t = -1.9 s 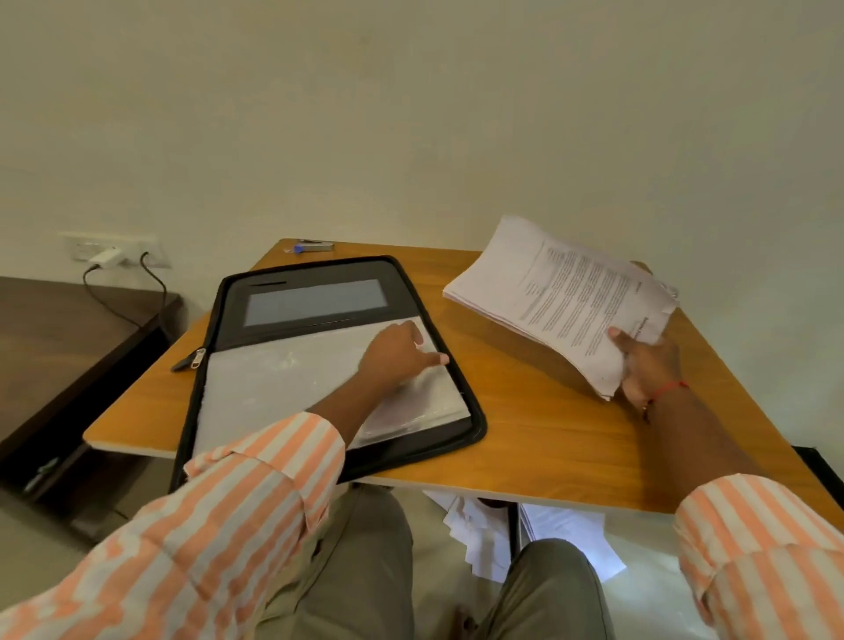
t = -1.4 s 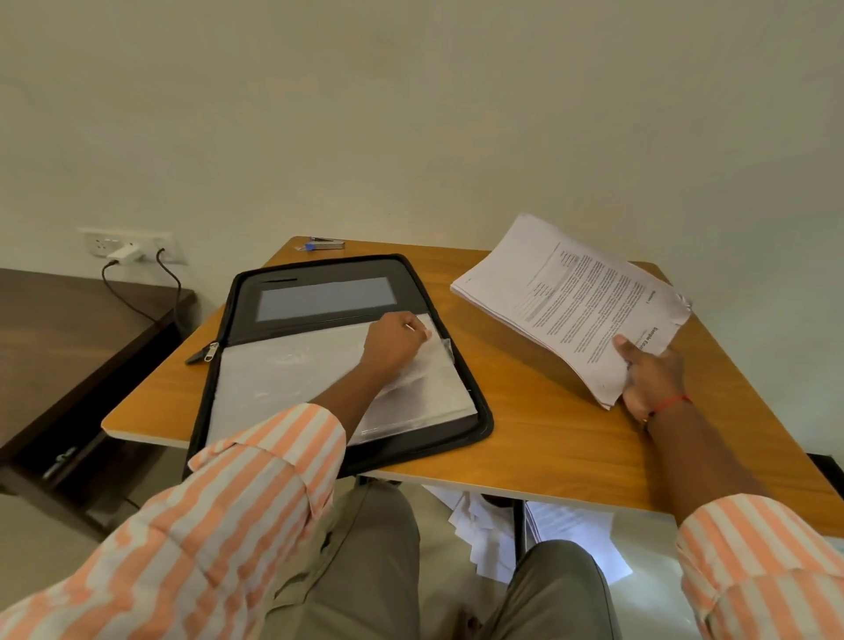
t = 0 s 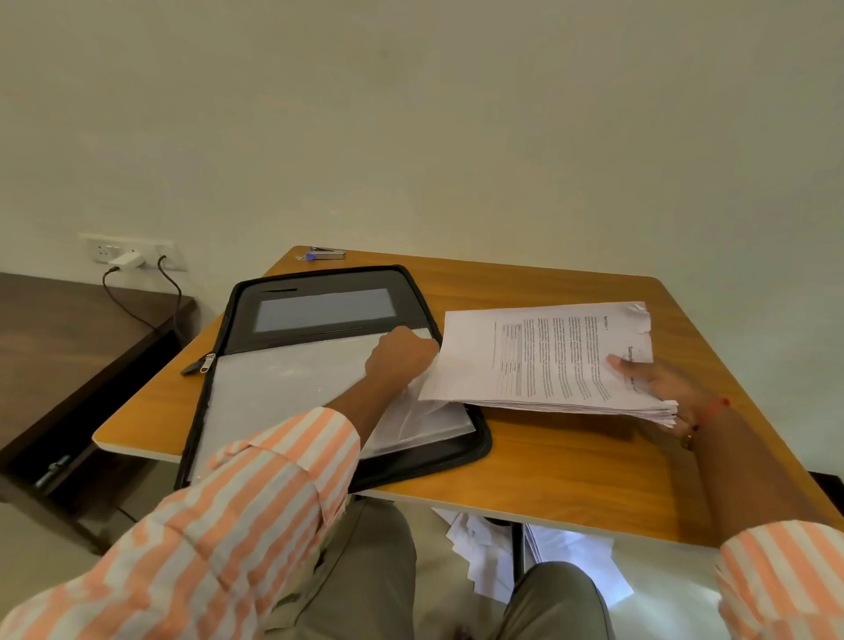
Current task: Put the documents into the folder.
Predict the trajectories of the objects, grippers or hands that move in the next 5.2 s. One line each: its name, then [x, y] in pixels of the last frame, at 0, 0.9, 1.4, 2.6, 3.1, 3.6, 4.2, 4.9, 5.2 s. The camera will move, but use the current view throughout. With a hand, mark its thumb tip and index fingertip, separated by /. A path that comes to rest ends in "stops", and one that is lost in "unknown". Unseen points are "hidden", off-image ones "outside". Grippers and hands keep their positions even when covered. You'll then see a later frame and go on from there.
stack of printed documents: [543, 358] [527, 350] [531, 353] [524, 353] [523, 347] [527, 350] [520, 343] [523, 378] [532, 359]
left hand: [429, 349]/[421, 357] [410, 326]/[414, 331] [413, 326]/[415, 337] [410, 324]/[416, 335] [400, 319]/[408, 333] [407, 322]/[405, 330] [403, 316]/[408, 324] [415, 329]/[418, 338] [406, 330]/[418, 332]
right hand: [607, 369]/[597, 364] [587, 363]/[572, 352] [585, 348]/[577, 341] [578, 326]/[572, 320] [571, 318]/[561, 318] [579, 319]/[561, 312] [577, 324]/[563, 323] [587, 350]/[571, 344] [593, 339]/[583, 325]

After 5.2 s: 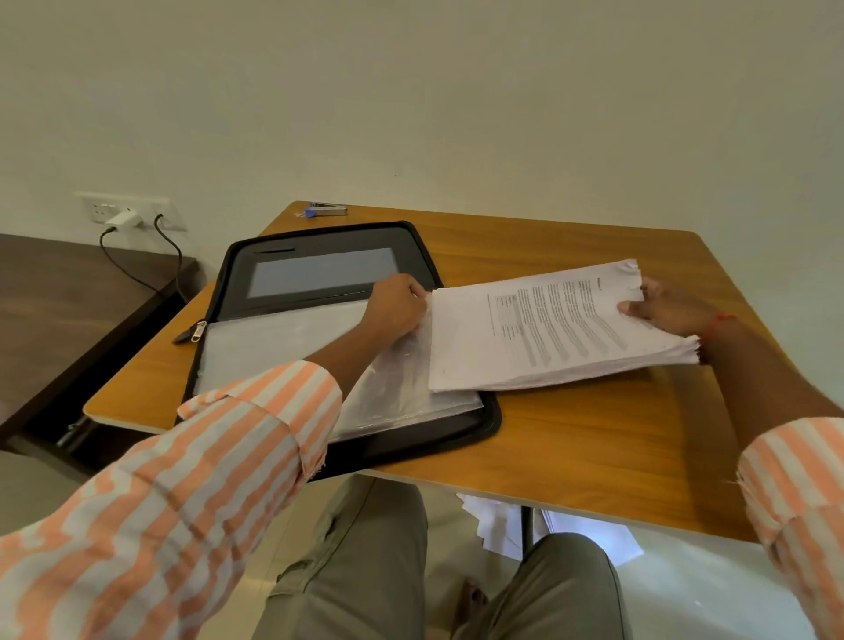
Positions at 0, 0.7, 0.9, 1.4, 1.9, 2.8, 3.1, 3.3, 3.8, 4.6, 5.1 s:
stack of printed documents: [549, 326] [550, 312] [552, 314] [551, 312] [548, 308] [522, 317] [518, 334] [523, 324] [517, 320] [435, 341] [369, 355]
left hand: [410, 295]/[423, 297] [408, 285]/[432, 291] [418, 288]/[436, 296] [405, 302]/[428, 305] [410, 296]/[428, 306] [414, 285]/[428, 301] [451, 315]/[432, 315] [442, 343]/[451, 343] [467, 385]/[474, 375] [469, 360]/[467, 349] [452, 345]/[443, 332]
right hand: [620, 305]/[609, 289] [619, 288]/[608, 272] [618, 288]/[607, 273] [618, 291]/[605, 276] [615, 292]/[602, 276] [583, 285]/[574, 276] [591, 317]/[577, 316] [616, 305]/[596, 300] [610, 329]/[608, 315] [537, 324]/[528, 335] [477, 342]/[470, 336]

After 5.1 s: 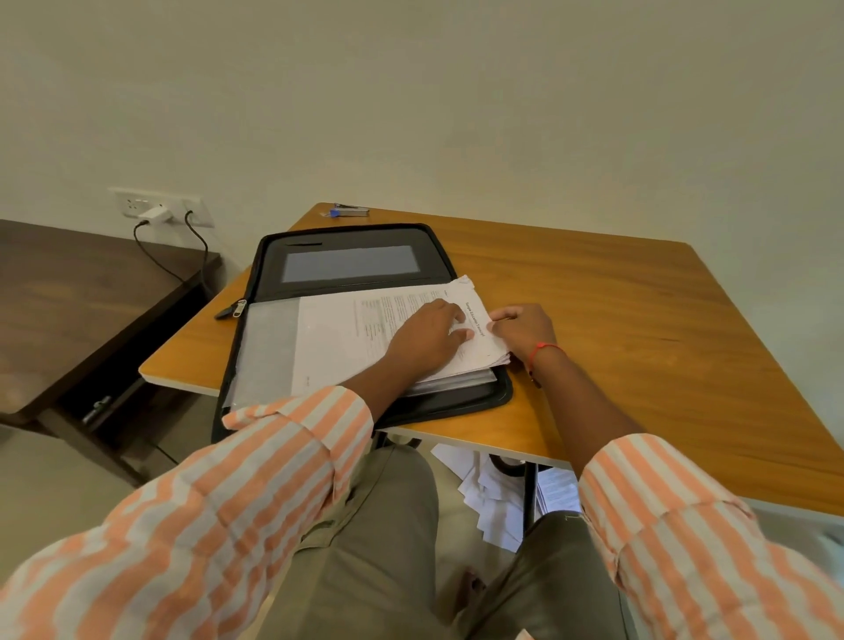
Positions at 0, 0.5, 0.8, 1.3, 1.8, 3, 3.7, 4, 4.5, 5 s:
stack of printed documents: [393, 335] [375, 337] [360, 340] [352, 339] [367, 339] [492, 329] [499, 336] [506, 336] hidden hidden
black zippered folder: [360, 313] [360, 313] [360, 313] [360, 313] [366, 314] [428, 323] [438, 322] [456, 321] [526, 327] [482, 313]
left hand: [468, 327]/[460, 317] [465, 321]/[458, 312] [461, 323]/[456, 314] [448, 323]/[459, 313] [375, 300]/[374, 288] [337, 296]/[290, 298] [311, 229]/[285, 228] [386, 164]/[399, 189] [509, 350]/[512, 322] [453, 345]/[461, 320]
right hand: [490, 327]/[484, 321] [483, 319]/[482, 325] [468, 327]/[469, 329] [467, 313]/[460, 325] [474, 323]/[481, 329] [490, 320]/[526, 315] [497, 328]/[519, 323] [454, 259]/[444, 264] [610, 339]/[593, 340] [572, 344]/[568, 347]

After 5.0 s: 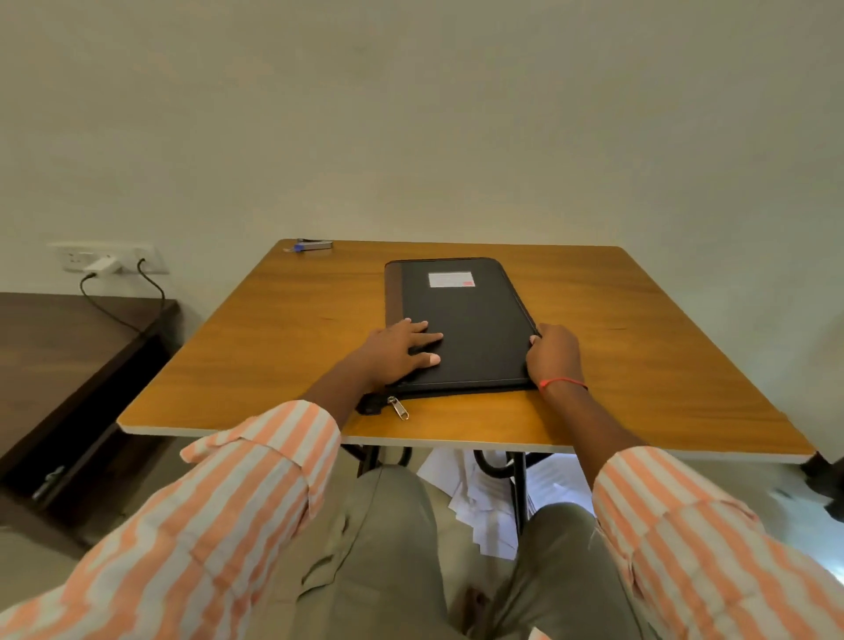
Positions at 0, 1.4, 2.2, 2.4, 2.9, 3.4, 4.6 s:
black zippered folder: [456, 323] [448, 317] [416, 311] [413, 311] [424, 316] [419, 313] [396, 310]
left hand: [435, 355]/[439, 332] [361, 392]/[348, 389] [464, 382]/[467, 357] [465, 381]/[467, 364] [354, 378]/[376, 367] [451, 364]/[448, 332] [473, 373]/[481, 341]
right hand: [540, 341]/[537, 344] [489, 378]/[488, 392] [475, 377]/[473, 385] [491, 365]/[491, 367] [490, 344]/[496, 349] [472, 352]/[474, 363] [493, 364]/[495, 371]

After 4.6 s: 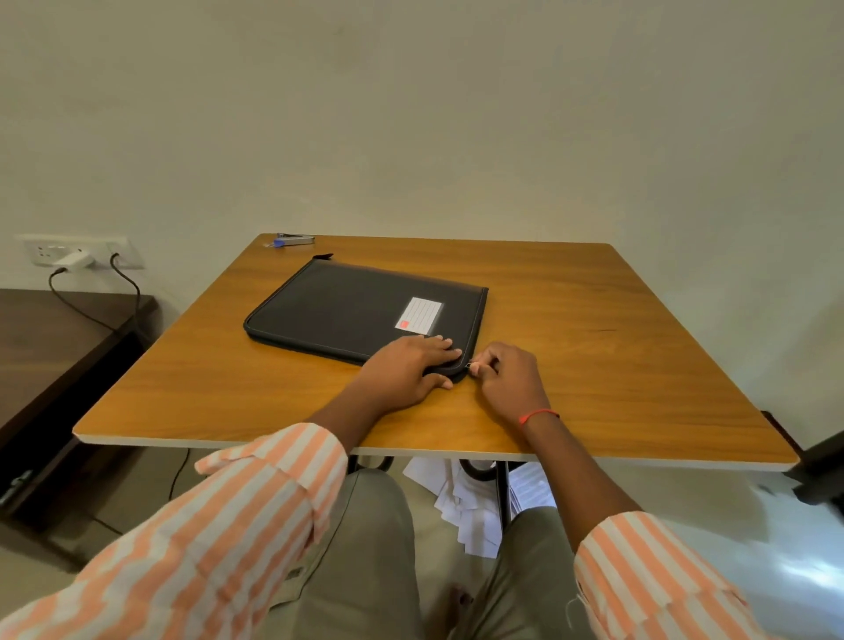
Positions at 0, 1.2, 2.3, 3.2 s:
black zippered folder: [373, 311] [397, 317] [408, 327] [273, 317]
left hand: [453, 377]/[464, 344] [498, 339]/[501, 320] [348, 293]/[325, 315] [196, 301]/[177, 328]
right hand: [476, 368]/[477, 375] [521, 293]/[528, 313] [457, 312]/[475, 318] [333, 309]/[339, 308]

